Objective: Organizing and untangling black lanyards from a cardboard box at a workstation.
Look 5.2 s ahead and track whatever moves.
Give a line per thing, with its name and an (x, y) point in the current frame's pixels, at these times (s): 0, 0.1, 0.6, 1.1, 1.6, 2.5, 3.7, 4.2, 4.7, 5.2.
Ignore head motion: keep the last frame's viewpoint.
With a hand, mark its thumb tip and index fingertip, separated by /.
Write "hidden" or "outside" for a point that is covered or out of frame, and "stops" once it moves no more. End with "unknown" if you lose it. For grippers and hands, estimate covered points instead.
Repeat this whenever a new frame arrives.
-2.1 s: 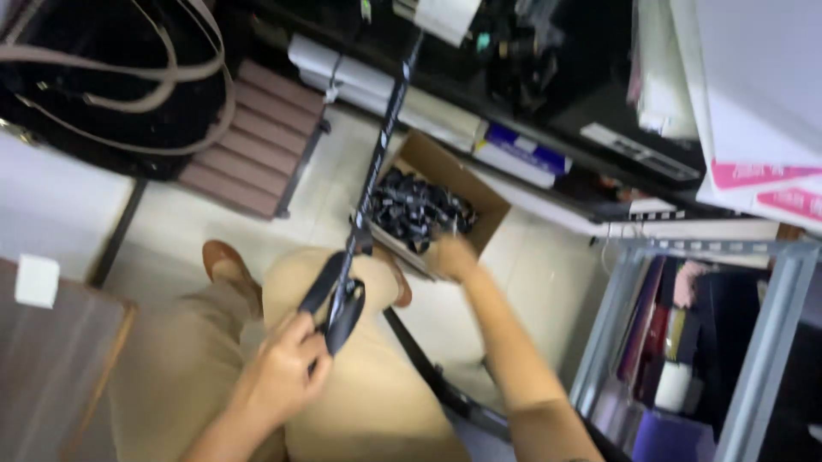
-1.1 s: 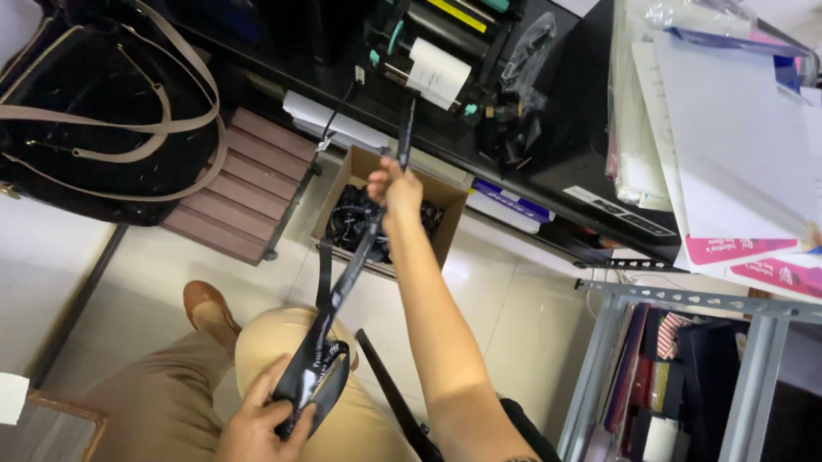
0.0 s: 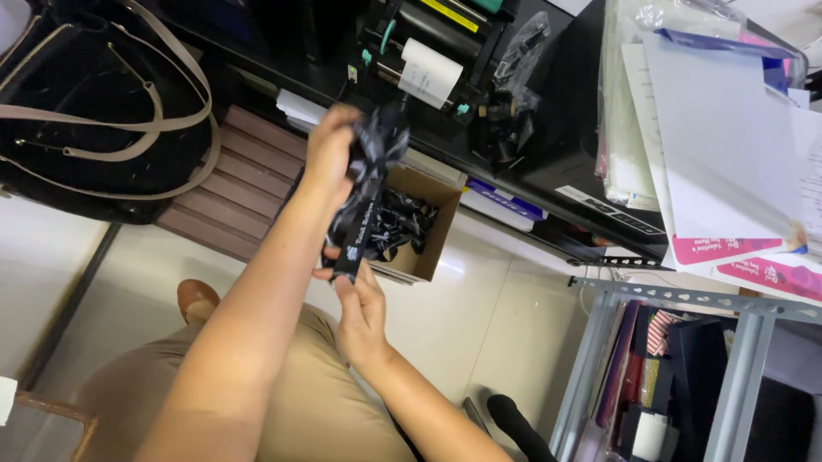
black printed lanyard ribbon: (363, 193) (364, 195) (355, 194) (364, 164) (367, 181) (369, 166) (373, 169) (368, 180) (368, 189) (363, 192)
left hand: (368, 135)/(370, 120) (362, 170)/(359, 154) (361, 151)/(365, 155) (345, 196)/(345, 197) (343, 228)/(342, 226) (360, 188)/(359, 186) (351, 275)/(350, 262) (337, 263)/(338, 256) (343, 243)/(336, 235) (347, 233)/(342, 235)
right hand: (344, 276)/(317, 273) (337, 284)/(310, 280) (317, 296)/(310, 301) (411, 164)/(396, 145) (375, 152)/(370, 155) (372, 218)/(364, 198) (360, 203)/(360, 204) (356, 214)/(355, 216) (355, 229)/(355, 232) (344, 248)/(339, 246)

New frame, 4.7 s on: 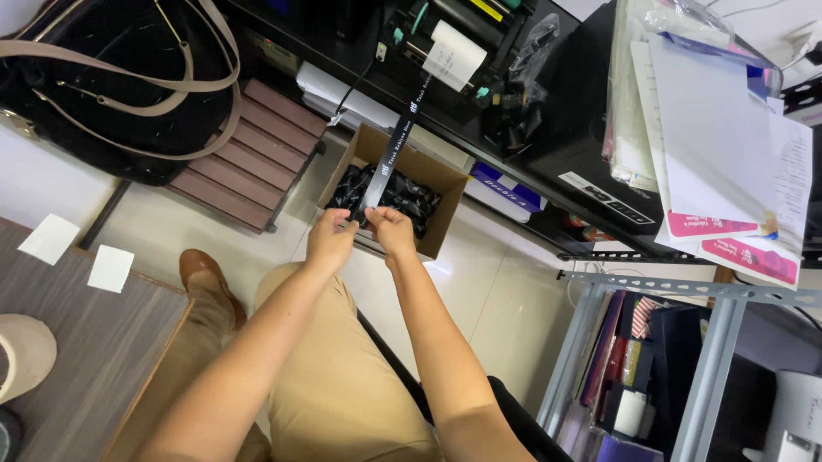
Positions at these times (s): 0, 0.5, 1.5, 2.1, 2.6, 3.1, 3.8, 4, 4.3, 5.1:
black printed lanyard ribbon: (383, 173) (377, 175) (376, 177) (375, 176) (378, 172) (381, 179) (387, 166) (384, 169) (379, 177) (378, 156)
left hand: (356, 224)/(349, 216) (360, 214)/(354, 217) (364, 211)/(363, 208) (363, 209)/(363, 204) (359, 213)/(356, 211) (362, 230)/(359, 231) (354, 222)/(345, 206) (355, 222)/(348, 207) (350, 201)/(352, 204) (363, 174)/(368, 176)
right hand: (367, 212)/(366, 215) (356, 229)/(351, 227) (340, 256)/(339, 254) (331, 270)/(329, 268) (395, 202)/(394, 202) (393, 141)/(397, 143) (375, 183)/(385, 186) (371, 189)/(382, 193) (362, 211)/(375, 216) (389, 237)/(385, 234)

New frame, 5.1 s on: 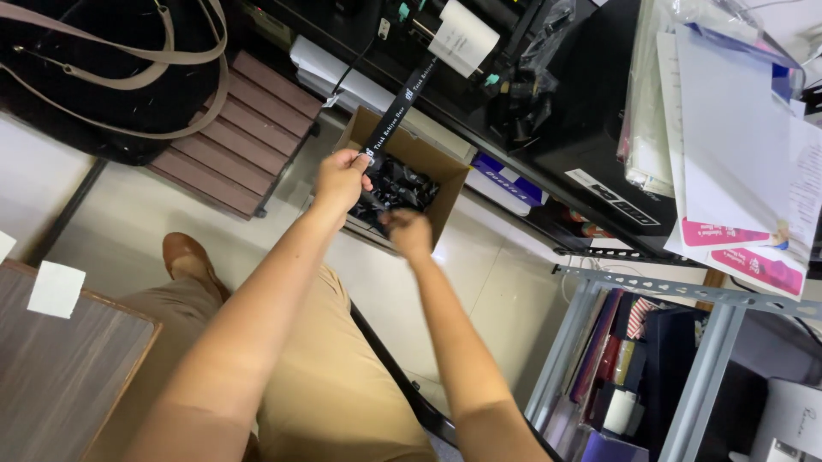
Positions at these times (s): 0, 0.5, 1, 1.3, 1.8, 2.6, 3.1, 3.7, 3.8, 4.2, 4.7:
black printed lanyard ribbon: (380, 139) (383, 146) (382, 157) (386, 148) (392, 133) (389, 132) (389, 133) (385, 143) (385, 143) (385, 148) (376, 162)
left hand: (364, 158)/(369, 159) (359, 181)/(360, 182) (358, 206)/(354, 204) (354, 208)/(350, 199) (379, 261)/(382, 260) (370, 292)/(370, 296) (370, 291)/(370, 295) (371, 291)/(370, 294) (371, 291)/(370, 295) (371, 290)/(371, 294) (366, 258)/(364, 250)
right hand: (388, 224)/(384, 221) (444, 143)/(444, 122) (402, 113)/(406, 118) (393, 133)/(391, 131) (383, 142)/(383, 143) (371, 162)/(372, 166) (363, 175)/(363, 181) (357, 194)/(358, 199) (356, 197)/(357, 203) (352, 208)/(355, 213) (345, 222)/(347, 226)

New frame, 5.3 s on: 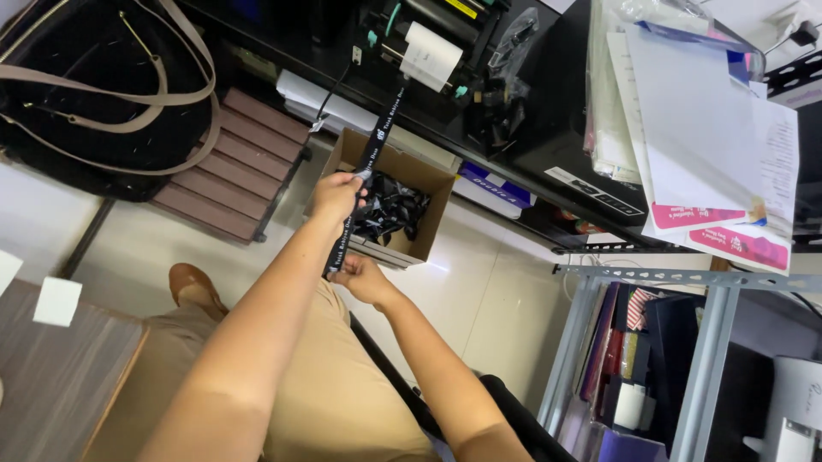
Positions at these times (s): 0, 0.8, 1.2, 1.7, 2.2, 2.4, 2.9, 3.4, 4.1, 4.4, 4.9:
black printed lanyard ribbon: (367, 167) (368, 161) (371, 157) (370, 154) (369, 155) (372, 151) (374, 143) (378, 143) (373, 149) (372, 149) (371, 142)
left hand: (358, 180)/(357, 177) (348, 205)/(348, 204) (347, 213)/(337, 200) (346, 214)/(341, 208) (344, 164)/(354, 174) (363, 155)/(366, 167) (370, 147)/(372, 147) (371, 153)/(375, 154) (362, 187)/(359, 180) (364, 233)/(359, 216) (349, 264)/(348, 267)
right hand: (324, 275)/(327, 272) (380, 128)/(387, 139) (369, 155)/(369, 158) (359, 168)/(360, 173) (355, 184)/(356, 188) (354, 194)/(354, 197) (345, 214)/(344, 214) (372, 186)/(370, 180) (378, 126)/(375, 134) (373, 135)/(370, 143) (366, 148)/(365, 154)

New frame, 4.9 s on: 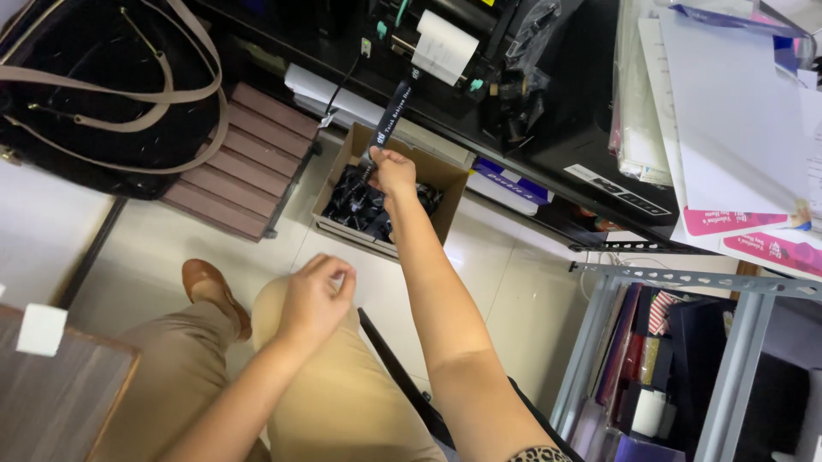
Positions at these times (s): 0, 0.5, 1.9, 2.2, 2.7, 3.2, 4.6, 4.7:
black printed lanyard ribbon: (379, 144) (378, 153) (376, 160) (377, 163) (379, 159) (382, 162) (381, 154) (381, 154)
left hand: (353, 275)/(352, 279) (353, 265)/(351, 271) (356, 261)/(353, 266) (358, 221)/(347, 210) (366, 203)/(358, 189) (370, 205)/(367, 207) (343, 222)/(340, 202) (343, 224)/(339, 203)
right hand: (373, 150)/(372, 156) (369, 165)/(370, 169) (352, 207)/(354, 212) (353, 216)/(354, 219) (345, 244)/(343, 236) (407, 199)/(402, 189) (368, 172)/(362, 170) (366, 175)/(361, 173)

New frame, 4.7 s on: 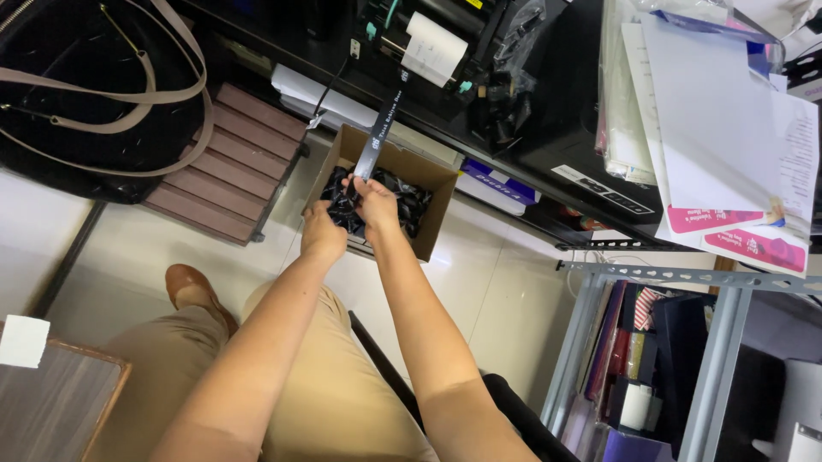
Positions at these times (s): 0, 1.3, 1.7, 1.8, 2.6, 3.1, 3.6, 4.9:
left hand: (331, 227)/(327, 206) (358, 183)/(353, 176) (358, 157)/(355, 156) (358, 158)/(356, 157) (362, 196)/(354, 189) (351, 228)/(338, 212) (343, 223)/(341, 213) (334, 220)/(334, 207)
right hand: (354, 178)/(349, 176) (343, 227)/(338, 227) (364, 226)/(367, 225) (378, 218)/(379, 217) (383, 132)/(380, 133) (368, 157)/(365, 157) (359, 172)/(360, 175) (342, 211)/(342, 214)

